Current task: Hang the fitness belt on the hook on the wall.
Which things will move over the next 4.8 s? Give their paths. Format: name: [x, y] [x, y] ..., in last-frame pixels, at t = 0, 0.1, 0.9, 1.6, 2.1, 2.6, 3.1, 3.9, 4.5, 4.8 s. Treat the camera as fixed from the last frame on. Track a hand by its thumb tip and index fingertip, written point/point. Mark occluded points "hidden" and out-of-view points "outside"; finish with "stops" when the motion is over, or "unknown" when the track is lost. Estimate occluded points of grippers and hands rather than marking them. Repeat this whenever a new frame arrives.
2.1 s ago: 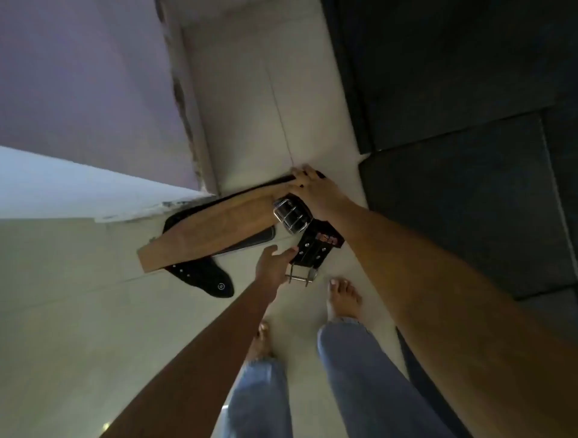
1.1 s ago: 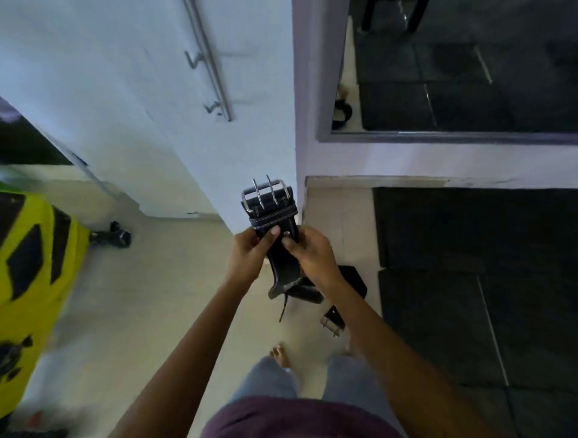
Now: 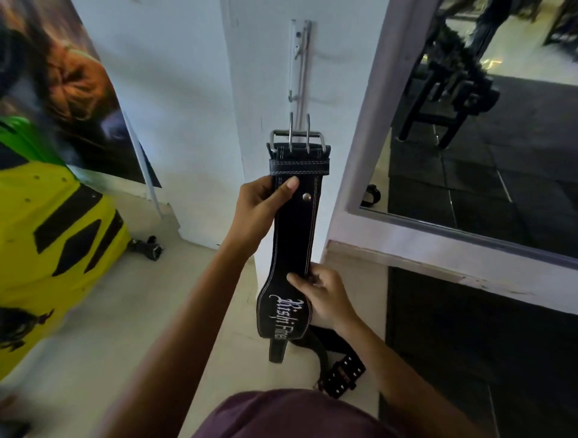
black Rishi Fitness leather belt: [286, 294] [290, 292] [304, 289] [298, 297] [298, 291] [288, 256] [302, 129] [304, 16] [288, 50] [288, 50]
left hand: [292, 182]/[299, 191] [292, 181]/[298, 191] [298, 211]/[295, 209] [293, 243]/[291, 240] [281, 175]/[284, 163] [282, 136]/[273, 116] outside outside [359, 35]/[358, 44] [356, 207]/[355, 212]
right hand: [287, 275]/[288, 273] [299, 239]/[299, 243] [318, 195]/[316, 193] [310, 207]/[308, 204] [306, 183]/[316, 159] [295, 155]/[313, 119] outside outside [376, 50]/[374, 54] [374, 222]/[371, 223]

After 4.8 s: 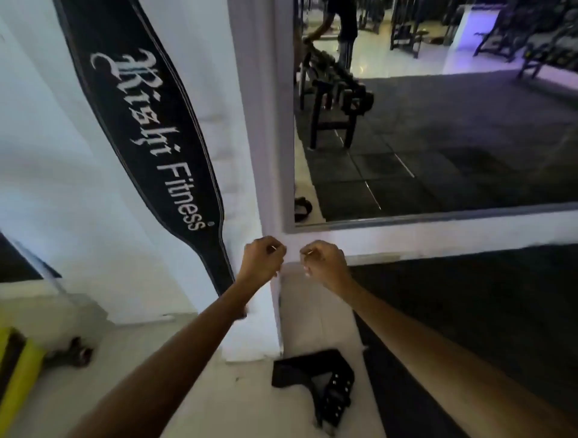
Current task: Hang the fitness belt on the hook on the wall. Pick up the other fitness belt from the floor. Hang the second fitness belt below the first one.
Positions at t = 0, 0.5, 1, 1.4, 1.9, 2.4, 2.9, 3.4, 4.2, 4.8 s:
black USI studded fitness belt: [318, 368] [318, 368] [318, 364] [316, 366] [312, 432] [293, 389] [273, 382] [249, 358] [263, 365] [274, 356]
left hand: [281, 250]/[282, 254] [316, 367]/[319, 373] [314, 432]/[314, 437] [311, 435]/outside [286, 401]/[293, 416] [276, 341]/[278, 347] [261, 298]/[252, 319] [227, 288]/[216, 316] [244, 286]/[234, 305] [267, 336]/[258, 314]
right hand: [303, 258]/[301, 260] [335, 359]/[331, 361] [334, 408]/[328, 398] [329, 405]/[329, 405] [296, 396]/[300, 403] [279, 331]/[281, 338] [261, 283]/[263, 281] [239, 310]/[241, 305] [258, 317]/[256, 309] [273, 302]/[273, 297]

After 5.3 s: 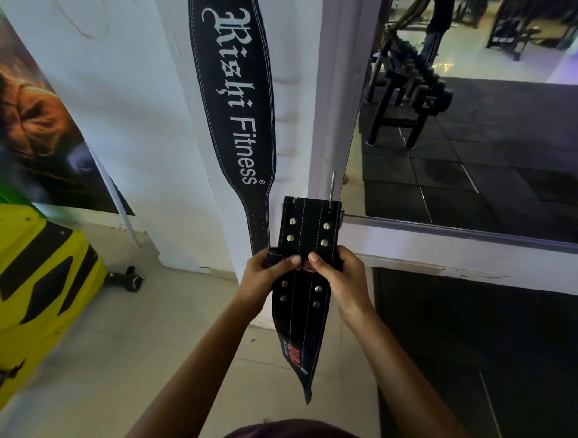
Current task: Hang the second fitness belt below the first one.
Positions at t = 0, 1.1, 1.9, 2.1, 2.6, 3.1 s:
black USI studded fitness belt: [303, 303] [287, 312] [226, 165] [207, 70] outside outside
left hand: [298, 261]/[294, 259] [277, 251]/[276, 247] outside outside unknown
right hand: [312, 256]/[314, 250] [294, 248]/[294, 247] outside outside unknown

